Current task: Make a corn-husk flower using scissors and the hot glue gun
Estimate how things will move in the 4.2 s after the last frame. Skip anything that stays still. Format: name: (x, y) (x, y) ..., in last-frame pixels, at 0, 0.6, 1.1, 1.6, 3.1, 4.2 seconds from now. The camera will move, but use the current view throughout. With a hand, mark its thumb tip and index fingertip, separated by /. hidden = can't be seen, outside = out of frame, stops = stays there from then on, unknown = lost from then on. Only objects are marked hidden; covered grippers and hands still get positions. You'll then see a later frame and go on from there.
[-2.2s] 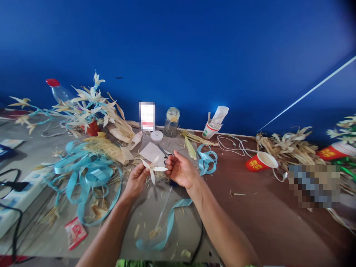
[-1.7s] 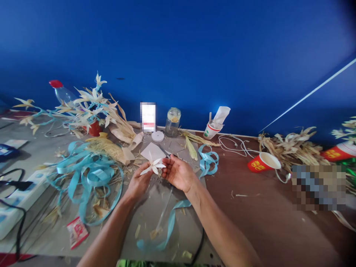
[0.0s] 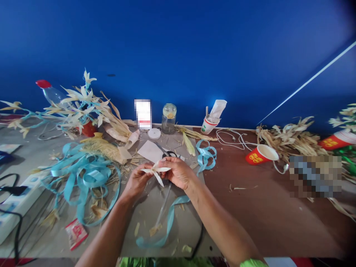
pale corn-husk flower on a thin stem: (156, 171) (150, 166) (147, 163) (145, 163) (153, 164) (145, 159)
left hand: (153, 173)/(154, 172) (150, 168)/(150, 166) (149, 165)/(149, 163) (147, 165)/(146, 163) (154, 168)/(155, 164) (148, 164)/(147, 164)
right hand: (159, 163)/(160, 165) (175, 146)/(175, 154) (161, 159)/(160, 160) (154, 166)/(154, 167) (156, 163)/(158, 160) (155, 167)/(154, 162)

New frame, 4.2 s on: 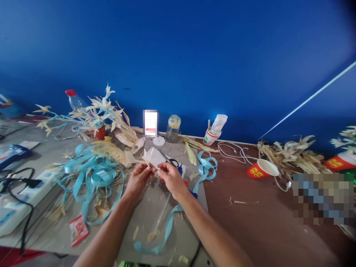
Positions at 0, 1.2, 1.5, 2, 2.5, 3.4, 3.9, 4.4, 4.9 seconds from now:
pale corn-husk flower on a thin stem: (150, 163) (163, 162) (165, 160) (171, 157) (159, 164) (148, 160) (146, 161) (147, 159) (151, 162)
light blue ribbon strip: (170, 221) (170, 221) (170, 221) (170, 221) (170, 221) (170, 221) (172, 215) (171, 192) (168, 188)
left hand: (152, 168)/(151, 168) (159, 174)/(160, 175) (160, 176)/(161, 176) (159, 175)/(161, 178) (158, 172)/(157, 172) (150, 167)/(149, 166) (149, 167)/(148, 166) (150, 168)/(149, 167) (151, 170)/(151, 168)
right hand: (158, 171)/(158, 167) (158, 168)/(158, 171) (162, 166)/(162, 170) (167, 161)/(168, 166) (157, 170)/(157, 170) (179, 173)/(176, 174) (142, 258)/(145, 247) (166, 175)/(167, 175) (158, 168)/(157, 172)

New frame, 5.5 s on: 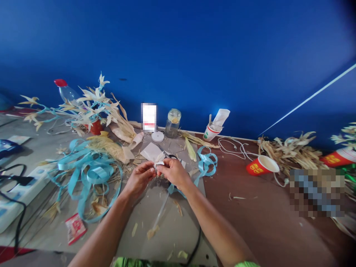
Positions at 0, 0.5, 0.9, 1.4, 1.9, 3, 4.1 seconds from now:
pale corn-husk flower on a thin stem: (157, 162) (157, 162) (157, 163) (158, 163) (154, 160) (149, 160) (144, 162)
light blue ribbon strip: (170, 188) (170, 188) (171, 188) (170, 188) (169, 180) (167, 179) (167, 176)
blue hot glue gun: (182, 184) (182, 184) (182, 184) (182, 184) (182, 184) (177, 178) hidden
left hand: (155, 170)/(155, 165) (155, 170)/(155, 165) (156, 171)/(158, 166) (155, 170)/(155, 165) (153, 167)/(153, 162) (150, 169)/(150, 165) (144, 173)/(143, 172)
right hand: (157, 168)/(158, 173) (157, 166)/(158, 170) (158, 166)/(158, 169) (158, 165)/(159, 170) (166, 159)/(166, 156) (180, 185)/(183, 178) unknown

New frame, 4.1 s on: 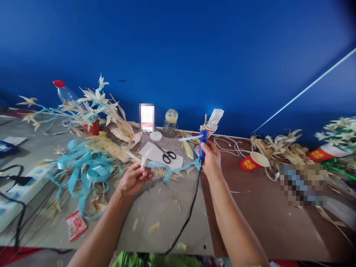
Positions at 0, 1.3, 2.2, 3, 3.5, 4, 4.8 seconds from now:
light blue ribbon strip: (166, 173) (159, 178) (160, 180) stops
left hand: (144, 170)/(142, 169) (146, 162)/(145, 157) (148, 162)/(147, 160) (147, 162)/(147, 157) stops

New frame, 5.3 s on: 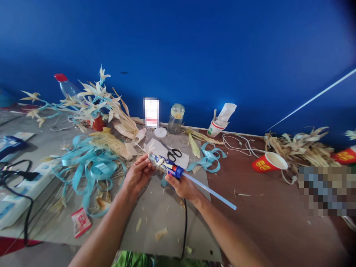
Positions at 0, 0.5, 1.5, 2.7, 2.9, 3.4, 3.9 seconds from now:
blue hot glue gun: (171, 169) (171, 170) (171, 169) (176, 169) (172, 169) (178, 171) (182, 159)
right hand: (166, 174)/(167, 176) (166, 175)/(168, 178) (166, 175)/(166, 176) (169, 175)/(169, 177) (167, 174)/(167, 175) (171, 178)/(169, 176) (185, 167)/(185, 158)

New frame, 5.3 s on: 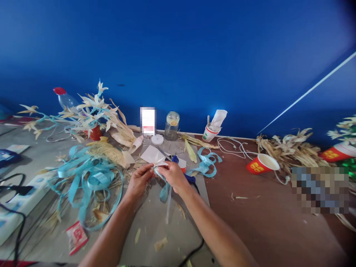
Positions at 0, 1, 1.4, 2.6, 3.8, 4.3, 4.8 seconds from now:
pale corn-husk flower on a thin stem: (157, 161) (162, 160) (156, 165) (156, 163) (153, 163) (152, 163) (148, 162)
right hand: (158, 168)/(154, 169) (158, 166)/(159, 173) (154, 170)/(154, 176) (157, 171)/(154, 174) (157, 170)/(157, 172) (158, 169)/(157, 172) (175, 176)/(177, 165)

